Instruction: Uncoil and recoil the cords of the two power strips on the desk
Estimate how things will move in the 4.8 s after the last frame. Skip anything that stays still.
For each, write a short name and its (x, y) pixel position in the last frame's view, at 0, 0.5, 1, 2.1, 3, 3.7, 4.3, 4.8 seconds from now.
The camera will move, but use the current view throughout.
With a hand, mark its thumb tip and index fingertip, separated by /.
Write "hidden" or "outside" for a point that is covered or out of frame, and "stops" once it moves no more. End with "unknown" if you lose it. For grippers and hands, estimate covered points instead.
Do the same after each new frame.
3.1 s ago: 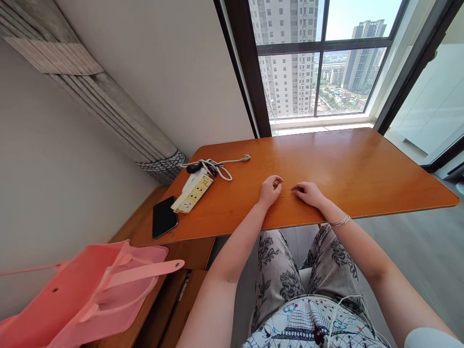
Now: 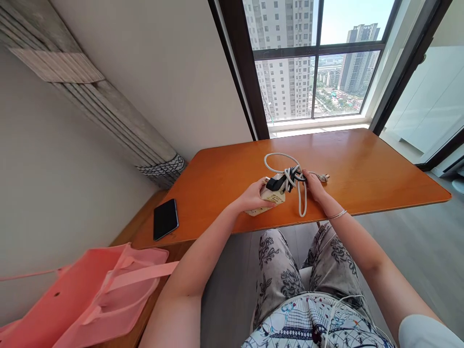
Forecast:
cream power strip with black cord: (268, 198) (270, 197) (265, 195) (257, 200) (255, 200) stops
left hand: (276, 204)/(274, 187) (276, 202)/(273, 185) (270, 203)/(268, 188) (301, 182)/(302, 179) (306, 186)/(303, 180) (299, 177)/(302, 173) (299, 179)/(301, 175) (298, 179)/(297, 176)
right hand: (302, 166)/(299, 179) (331, 138)/(323, 147) (359, 139)/(352, 144) (333, 130)/(323, 140) (369, 133)/(359, 138) (371, 144)/(364, 147) (317, 166)/(320, 159) (298, 178)/(302, 175)

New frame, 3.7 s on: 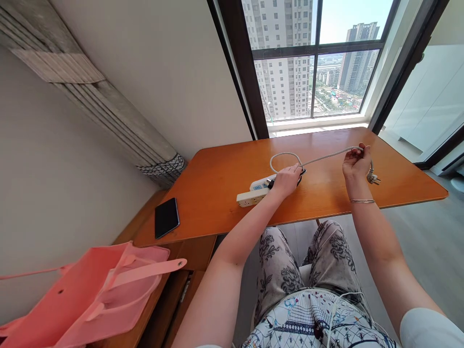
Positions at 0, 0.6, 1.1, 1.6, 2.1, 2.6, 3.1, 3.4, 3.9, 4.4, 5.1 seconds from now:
left hand: (298, 176)/(301, 172) (298, 178)/(300, 173) (297, 178)/(296, 175) (296, 176)/(296, 173) (298, 182)/(295, 165) (290, 185)/(286, 174) (289, 178)/(288, 173) (289, 174)/(288, 174) (285, 173)/(284, 169) (279, 166)/(278, 159) (284, 147)/(275, 144)
right hand: (369, 143)/(362, 146) (316, 164)/(319, 158) (297, 177)/(301, 174) (298, 177)/(297, 174) (312, 165)/(313, 162) (308, 168)/(309, 165) (295, 185)/(291, 172) (294, 189)/(293, 176) (295, 181)/(301, 177) (296, 178)/(299, 173) (281, 181)/(282, 173)

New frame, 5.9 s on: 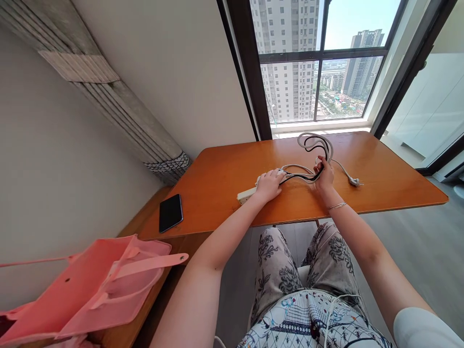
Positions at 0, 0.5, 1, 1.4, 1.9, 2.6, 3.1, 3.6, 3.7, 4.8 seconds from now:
cream power strip with black cord: (249, 195) (243, 192) (239, 188) (238, 188) (241, 189) (245, 192) stops
white power strip with white cord: (265, 179) (270, 174) (271, 171) (268, 169) (267, 170) (269, 175) (276, 163) (276, 172) stops
left hand: (280, 188)/(284, 174) (274, 183)/(279, 169) (267, 178)/(272, 165) (267, 178)/(268, 170) (271, 182)/(273, 179) (285, 181)/(282, 184) (289, 181)/(284, 172) (289, 182)/(284, 174) (293, 182)/(292, 178) (290, 194)/(288, 194)
right hand: (322, 155)/(319, 158) (337, 155)/(337, 162) (334, 157)/(336, 164) (325, 159)/(329, 163) (313, 168)/(314, 173) (313, 164)/(313, 172) (313, 169)/(313, 177) (315, 171)/(314, 180) (317, 172)/(316, 180) unknown

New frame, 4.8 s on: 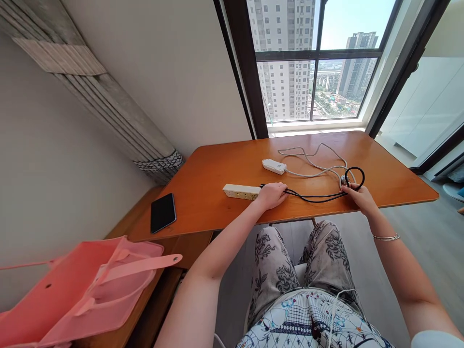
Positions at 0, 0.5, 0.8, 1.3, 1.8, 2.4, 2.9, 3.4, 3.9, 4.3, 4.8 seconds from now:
cream power strip with black cord: (243, 192) (241, 192) (239, 192) (231, 190) (242, 179) (250, 184) (281, 196) (280, 193) (288, 198) (287, 205) (286, 204)
left hand: (287, 193)/(285, 192) (279, 192)/(280, 191) (278, 189)/(276, 189) (269, 176)/(268, 180) (253, 159)/(252, 165) (255, 152)/(250, 160) (265, 137)/(261, 160) (263, 140)/(270, 158) (302, 155)/(301, 165) (300, 157)/(302, 173) (307, 163)/(302, 177)

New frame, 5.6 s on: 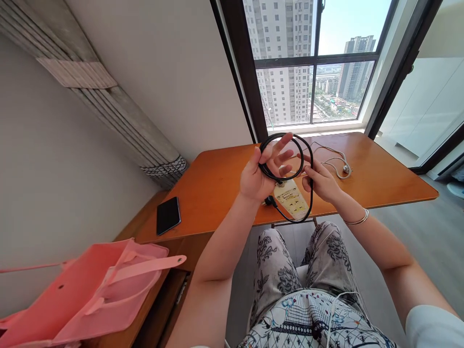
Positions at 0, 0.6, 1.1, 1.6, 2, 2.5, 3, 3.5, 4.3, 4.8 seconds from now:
cream power strip with black cord: (291, 199) (277, 189) (281, 199) (286, 226) (284, 237) (288, 237) (293, 232) (287, 211) (288, 209) (298, 214)
left hand: (257, 137)/(267, 162) (244, 147)/(261, 162) (278, 166)/(283, 173) (299, 178)/(305, 200) (293, 188)/(289, 206) (285, 173)/(276, 194) (287, 174)/(278, 195) (257, 163)/(263, 189) (276, 181)/(279, 196) (282, 184)/(285, 201)
right hand: (303, 167)/(294, 156) (316, 179)/(307, 169) (299, 193)/(293, 195) (290, 188)/(290, 170) (302, 195)/(297, 189) (310, 176)/(307, 194) (310, 175)/(306, 189) (308, 201)/(308, 183) (292, 224)/(284, 219) (284, 222)/(288, 201)

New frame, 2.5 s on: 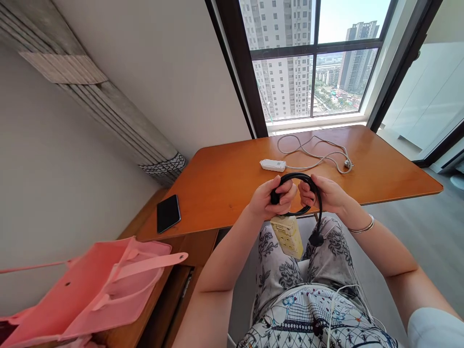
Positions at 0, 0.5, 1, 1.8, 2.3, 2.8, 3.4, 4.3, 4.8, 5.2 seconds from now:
cream power strip with black cord: (288, 236) (293, 230) (286, 209) (287, 208) (298, 213) (296, 216) (313, 226) (312, 224) stops
left hand: (285, 170)/(275, 191) (286, 170)/(277, 192) (253, 160)/(261, 187) (274, 179)/(278, 194) (281, 182)/(284, 199) (291, 182)/(310, 181) (290, 184)/(287, 175) (288, 172)/(291, 187) (312, 196)/(298, 195) (314, 197)/(298, 198)
right hand: (311, 173)/(307, 191) (310, 172)/(306, 186) (308, 198)/(308, 180) (292, 222)/(284, 217) (284, 220)/(287, 198) (288, 213)/(292, 202) (327, 189)/(316, 187) (319, 200)/(306, 183) (311, 194)/(309, 183) (312, 199)/(312, 190)

